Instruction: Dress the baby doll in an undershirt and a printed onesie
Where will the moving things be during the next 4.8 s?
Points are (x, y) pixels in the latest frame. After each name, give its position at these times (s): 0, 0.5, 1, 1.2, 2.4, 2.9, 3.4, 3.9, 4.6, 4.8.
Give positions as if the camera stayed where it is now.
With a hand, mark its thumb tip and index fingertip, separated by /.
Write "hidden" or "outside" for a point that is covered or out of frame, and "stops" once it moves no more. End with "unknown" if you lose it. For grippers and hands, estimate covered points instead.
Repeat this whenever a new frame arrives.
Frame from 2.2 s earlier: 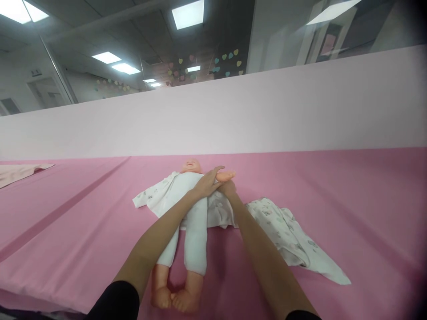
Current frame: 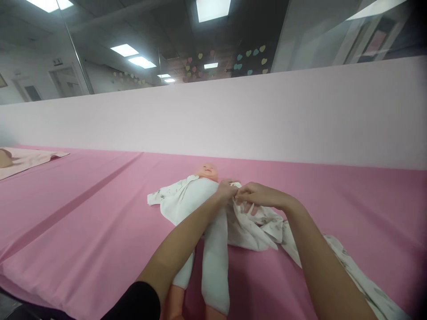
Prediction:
baby doll with white cloth body: (210, 227) (202, 224) (202, 224) (202, 224) (202, 224) (202, 224) (202, 224) (201, 227) (209, 219) (210, 216)
white printed long-sleeved baby shirt: (242, 220) (237, 217) (217, 205) (218, 197) (204, 203) (206, 205) (207, 202) (208, 202) (209, 193) (211, 192)
left hand: (240, 192)/(242, 184) (232, 187)/(233, 182) (214, 172)/(214, 167) (209, 176)/(210, 173) (195, 178)/(197, 171) (208, 192)/(207, 185) (200, 196)/(189, 197) (204, 199)/(195, 196) (202, 202)/(198, 177) (203, 198)/(195, 177)
right hand: (238, 201)/(241, 206) (242, 199)/(239, 197) (214, 196)/(217, 202) (200, 209)/(211, 216) (217, 177)/(218, 185) (211, 186)/(208, 190) (237, 193)/(234, 189) (227, 190)/(225, 194) (222, 173)/(218, 173) (221, 174)/(218, 174)

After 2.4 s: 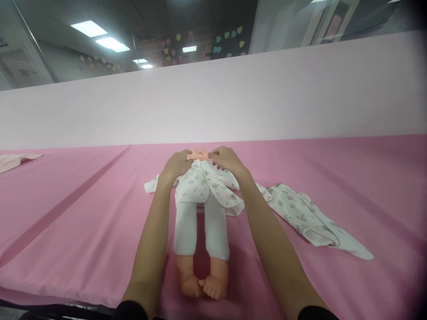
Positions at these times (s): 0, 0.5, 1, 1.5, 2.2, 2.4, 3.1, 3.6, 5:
baby doll with white cloth body: (201, 201) (201, 201) (201, 201) (202, 203) (208, 194) (208, 192) (203, 190) stops
white printed long-sleeved baby shirt: (202, 182) (203, 185) (203, 182) (204, 182) (204, 174) (206, 173) stops
white printed baby pants: (310, 220) (310, 220) (310, 220) (310, 220) (310, 220) (310, 220) (294, 210) (241, 163) (202, 166)
left hand: (191, 161)/(192, 154) (204, 172)/(202, 167) (197, 177)/(186, 180) (201, 179)/(192, 178) (200, 182)/(192, 161) (200, 178)/(189, 161) (206, 189)/(204, 166) (234, 165)/(233, 146) (191, 136)/(175, 144)
right hand: (211, 157)/(213, 164) (206, 167)/(204, 171) (229, 170)/(226, 167) (220, 169)/(218, 173) (213, 155)/(210, 155) (213, 155)/(210, 156) (285, 204)/(293, 195) (240, 168)/(242, 144) (230, 142)/(238, 144)

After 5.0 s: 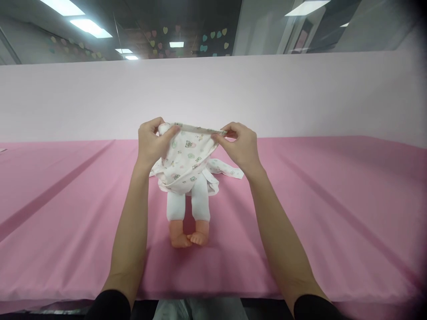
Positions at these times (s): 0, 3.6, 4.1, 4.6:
white printed baby pants: (187, 157) (214, 203) (216, 197) (206, 193)
left hand: (177, 129)/(161, 136) (216, 168)/(208, 162) (208, 165)/(207, 159) (192, 149)/(197, 147)
right hand: (213, 136)/(220, 138) (205, 144)/(207, 149) (203, 153)/(206, 154) (196, 164)/(198, 154)

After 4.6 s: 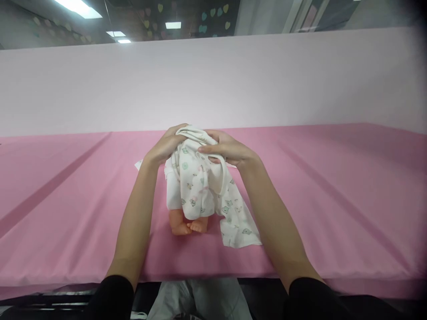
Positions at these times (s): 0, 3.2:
left hand: (190, 139)/(196, 136) (174, 183)/(178, 179)
right hand: (195, 154)/(197, 143) (191, 143)/(205, 145)

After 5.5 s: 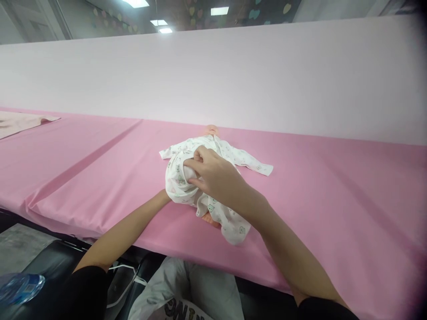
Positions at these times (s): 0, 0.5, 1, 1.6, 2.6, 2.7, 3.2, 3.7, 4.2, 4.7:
baby doll with white cloth body: hidden (206, 170) (201, 182) (213, 172) stops
white printed baby pants: (207, 197) hidden hidden (208, 196) (213, 192) (214, 190) (214, 190) (213, 203) stops
right hand: (196, 175)/(194, 176) (214, 181)/(211, 193) (201, 190)/(185, 191) (201, 170)/(203, 163) (214, 172)/(219, 170) (213, 165)/(216, 163) (208, 165)/(218, 164) (198, 199)/(202, 189) (204, 195)/(208, 186) (203, 189)/(213, 181)

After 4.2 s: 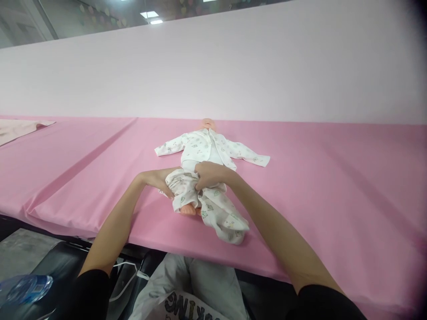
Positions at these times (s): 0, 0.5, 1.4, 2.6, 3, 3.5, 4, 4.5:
white printed baby pants: (207, 197) (206, 194) (206, 190) (201, 196) (205, 198) (206, 190) (203, 190) (202, 190)
left hand: (172, 199)/(189, 178) (177, 181)/(185, 170) (197, 161)/(201, 161) (205, 175)/(208, 171) (203, 180)/(208, 176) (206, 179)/(209, 177) (203, 173)/(207, 172) (200, 181)/(205, 174)
right hand: (198, 190)/(202, 181) (196, 184)/(205, 176) (199, 159)/(204, 158) (207, 174)/(205, 171) (209, 170)/(206, 168) (211, 171)/(210, 164) (206, 178)/(205, 167) (205, 188)/(199, 170)

